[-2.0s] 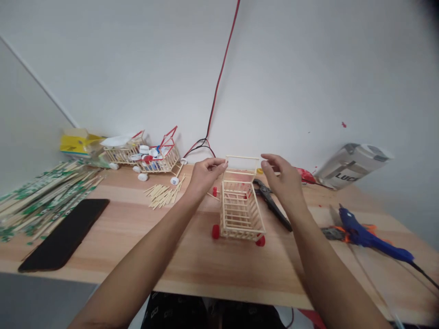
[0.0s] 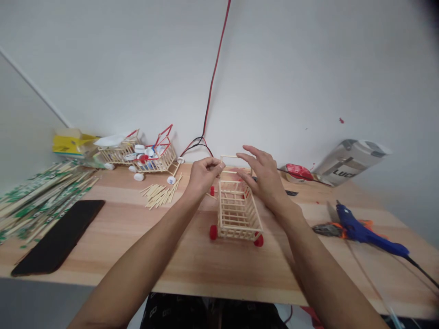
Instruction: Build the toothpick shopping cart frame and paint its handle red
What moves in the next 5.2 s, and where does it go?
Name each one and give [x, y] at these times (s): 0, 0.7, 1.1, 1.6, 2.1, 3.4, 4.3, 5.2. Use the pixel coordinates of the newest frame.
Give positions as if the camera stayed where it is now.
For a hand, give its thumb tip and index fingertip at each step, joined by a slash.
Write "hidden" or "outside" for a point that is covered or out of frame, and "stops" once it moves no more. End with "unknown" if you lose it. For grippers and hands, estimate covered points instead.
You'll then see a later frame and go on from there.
right hand: [240, 171]/[236, 155] [226, 157]/[218, 156] [224, 157]/[219, 158] [227, 156]/[218, 155] [255, 158]/[245, 154] [260, 164]/[254, 170] [254, 171]/[251, 175] [255, 171]/[252, 177]

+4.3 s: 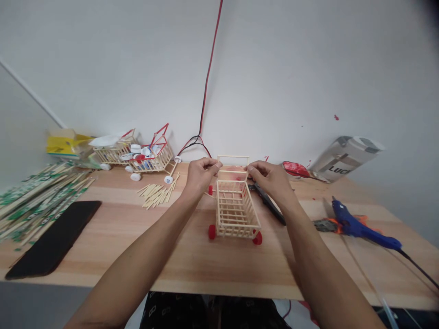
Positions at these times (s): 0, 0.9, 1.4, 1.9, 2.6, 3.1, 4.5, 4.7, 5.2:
toothpick shopping cart with red wheels: [235, 207] [237, 207] [237, 207] [237, 207] [237, 206] [237, 206] [238, 204] [239, 203] [234, 196]
left hand: [223, 164]/[222, 167] [223, 165]/[222, 167] [224, 165]/[222, 168] [223, 164]/[224, 169] [224, 166]/[222, 170] [222, 167]/[223, 169] [200, 194]/[204, 197] [198, 194]/[198, 199] [201, 191]/[199, 194]
right hand: [250, 168]/[247, 173] [251, 169]/[249, 175] [250, 168]/[249, 175] [245, 170]/[252, 180] [243, 172]/[257, 181] [243, 172]/[255, 182] [244, 169]/[255, 179] [244, 168]/[253, 178] [242, 164]/[249, 175]

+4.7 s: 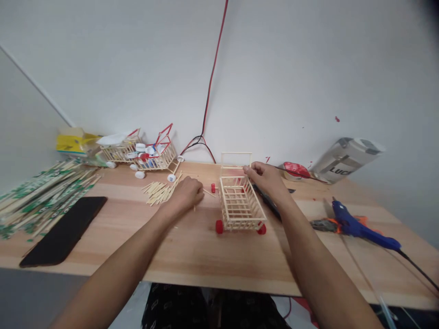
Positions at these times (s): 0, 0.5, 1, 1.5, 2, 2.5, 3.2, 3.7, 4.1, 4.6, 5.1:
toothpick shopping cart with red wheels: [240, 201] [235, 194] [227, 184] stops
thin dark paintbrush: [298, 175] [298, 175] [298, 175] [298, 175] [298, 175] [298, 175] [298, 175] [298, 170] [358, 141] [330, 162] [333, 163]
left hand: [200, 192]/[201, 197] [204, 189]/[201, 192] [197, 183]/[204, 178] [198, 185]/[192, 191] [193, 168]/[187, 166] [193, 165]/[192, 171] [195, 167]/[194, 175] [196, 168]/[195, 176] [195, 169]/[193, 177] [196, 171]/[194, 180] [197, 171]/[195, 180]
right hand: [245, 168]/[254, 177] [243, 164]/[250, 174] [235, 156]/[238, 161] [284, 156]/[281, 171] [345, 149]/[332, 170] [282, 161]/[283, 156] [315, 161]/[315, 158] [278, 165]/[280, 167] [355, 137]/[351, 143] [335, 159]/[326, 166] [335, 161]/[326, 167]

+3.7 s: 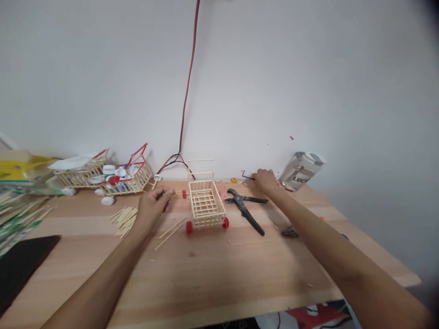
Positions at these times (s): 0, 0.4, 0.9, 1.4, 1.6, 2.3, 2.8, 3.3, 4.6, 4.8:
thin dark paintbrush: [268, 184] [307, 160] [291, 175] [294, 177] [290, 176] [292, 176] [296, 175] [309, 169] [212, 155] [215, 155]
left hand: [174, 190]/[173, 198] [173, 191]/[172, 199] [175, 193]/[172, 203] [175, 193]/[173, 203] [176, 193]/[174, 202] [176, 193]/[174, 202] [174, 195]/[175, 194] [176, 198]/[177, 198] [177, 201]/[181, 202] [177, 202]/[181, 203]
right hand: [253, 179]/[254, 180] [306, 155]/[304, 159] [295, 171]/[290, 177] [296, 173]/[290, 178] [295, 173]/[289, 177] [297, 173]/[294, 175] [299, 173]/[297, 175] [314, 168]/[306, 169] [234, 151]/[229, 154] [235, 151]/[230, 153]

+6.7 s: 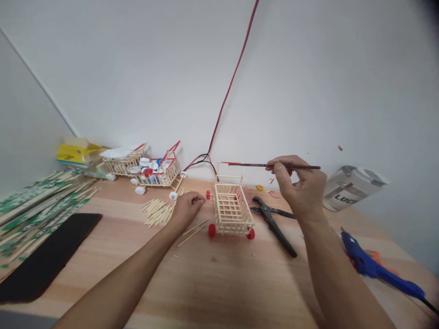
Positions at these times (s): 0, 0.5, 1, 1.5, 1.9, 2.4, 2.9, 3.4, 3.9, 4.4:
thin dark paintbrush: [274, 165] [279, 166] [266, 155] [275, 154] [290, 154] [297, 154] [291, 155] [260, 186] [260, 187] [265, 186]
right hand: [279, 165]/[269, 167] [289, 162]/[279, 165] [279, 147]/[270, 153] [287, 147]/[279, 152] [301, 147]/[292, 151] [305, 150]/[295, 151] [299, 151]/[287, 155] [267, 194]/[260, 187] [265, 196]/[258, 188] [270, 195]/[264, 187]

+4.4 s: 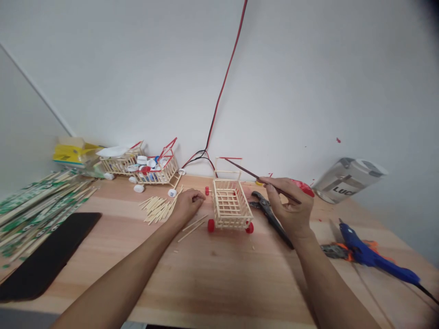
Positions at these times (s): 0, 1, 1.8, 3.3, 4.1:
thin dark paintbrush: [262, 180] [274, 177] [264, 174] [270, 155] [265, 148]
right hand: [267, 188]/[261, 180] [283, 181]/[275, 176] [273, 174]/[263, 173] [279, 151]/[266, 154] [274, 143]/[263, 149]

